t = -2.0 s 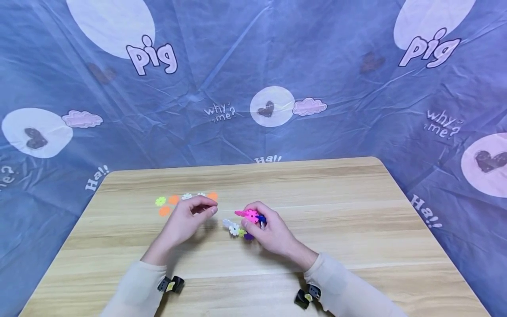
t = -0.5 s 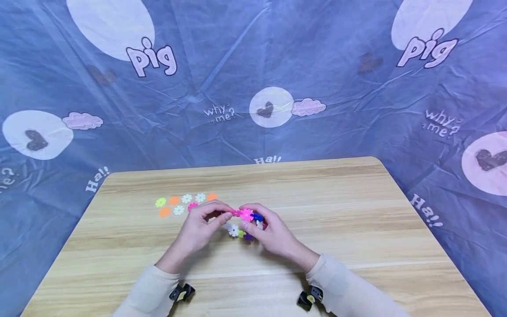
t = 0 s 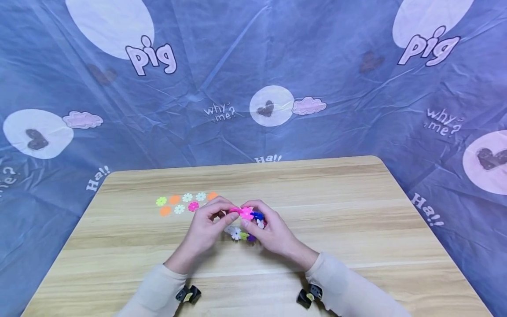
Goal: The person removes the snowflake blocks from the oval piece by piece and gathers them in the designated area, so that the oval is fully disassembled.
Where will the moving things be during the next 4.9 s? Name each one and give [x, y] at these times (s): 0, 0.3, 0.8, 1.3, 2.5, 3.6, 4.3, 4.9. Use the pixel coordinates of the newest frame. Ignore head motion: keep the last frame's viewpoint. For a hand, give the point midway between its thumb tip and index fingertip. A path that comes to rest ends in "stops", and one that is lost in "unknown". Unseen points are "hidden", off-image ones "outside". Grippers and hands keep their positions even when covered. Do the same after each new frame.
pink snowflake block: [235, 210] [234, 210] [232, 209] [225, 207] [195, 209] [179, 216] [176, 220] [176, 221]
left hand: [242, 215] [244, 215] [242, 214] [232, 211] [194, 209] [176, 218] [173, 223] [175, 219]

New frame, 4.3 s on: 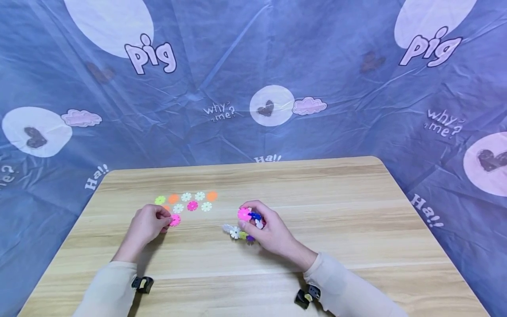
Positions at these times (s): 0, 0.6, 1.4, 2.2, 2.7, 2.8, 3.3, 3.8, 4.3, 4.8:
pink snowflake block: [245, 214] [245, 214] [244, 215] [243, 215] [242, 215] [241, 215] [239, 216] [234, 215] stops
blue snowflake block: [255, 216] [255, 216] [255, 217] [254, 217] [252, 216] [252, 216] [250, 216] [243, 215] [240, 213] [239, 214]
white snowflake block: [259, 224] [259, 224] [259, 224] [258, 224] [257, 224] [257, 224] [255, 223] [250, 220] [248, 216] [247, 216]
left hand: [172, 222] [174, 219] [194, 212] [218, 215] [231, 218] [233, 217] [238, 221] [231, 220] [229, 217] [236, 217]

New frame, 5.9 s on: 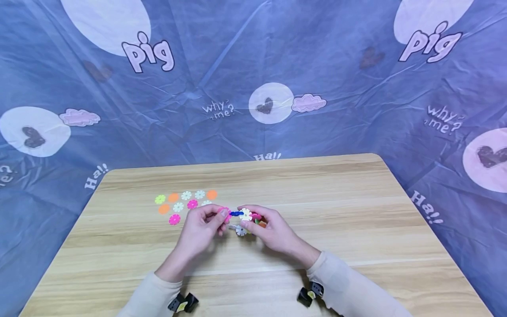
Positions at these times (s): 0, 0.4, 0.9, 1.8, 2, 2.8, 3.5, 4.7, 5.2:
pink snowflake block: [226, 216] [218, 212] [206, 214] [190, 210] [187, 213] [185, 216] stops
left hand: [232, 217] [223, 214] [207, 213] [187, 213] [184, 215] [184, 218] [182, 215] [219, 215] [230, 217]

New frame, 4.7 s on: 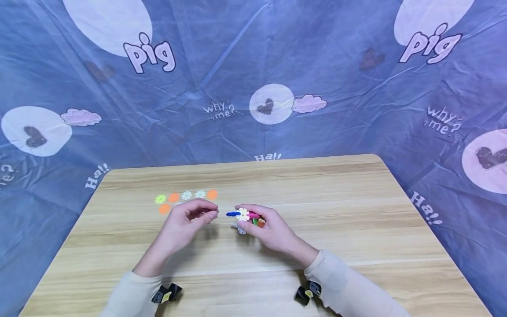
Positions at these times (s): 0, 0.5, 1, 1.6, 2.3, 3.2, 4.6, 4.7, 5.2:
blue snowflake block: [233, 214] [232, 214] [231, 212] [228, 209] [226, 207] [217, 208] [202, 209] stops
left hand: [220, 215] [231, 218] [231, 216] [237, 213] [235, 212] [222, 209] [200, 209] stops
right hand: [240, 219] [238, 218] [242, 216] [242, 214] [240, 213] [243, 212] stops

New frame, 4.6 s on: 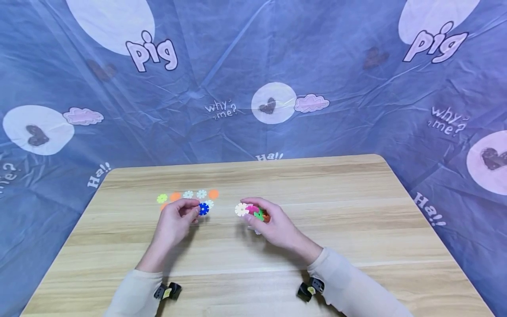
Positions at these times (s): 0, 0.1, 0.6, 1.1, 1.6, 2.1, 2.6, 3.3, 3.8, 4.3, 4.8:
white snowflake block: [241, 210] [241, 209] [239, 209] [238, 212] [237, 214] [238, 214] [237, 214] [236, 218] [232, 214] [234, 217] [230, 221]
left hand: [202, 209] [201, 209] [199, 210] [200, 214] [201, 215] [200, 214] [216, 214] [237, 221] [236, 217] [240, 219] [236, 222]
right hand: [247, 211] [248, 211] [247, 210] [247, 213] [246, 216] [246, 216] [246, 215] [246, 219] [249, 218] [250, 220] [247, 222]

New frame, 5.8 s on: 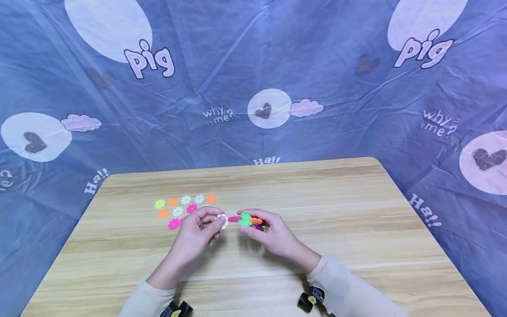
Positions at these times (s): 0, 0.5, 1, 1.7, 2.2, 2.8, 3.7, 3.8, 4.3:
white snowflake block: [223, 221] [212, 222] [197, 222] [183, 226] [179, 230] [177, 230] stops
left hand: [228, 222] [215, 222] [197, 223] [183, 228] [177, 232] [175, 234] [175, 236] stops

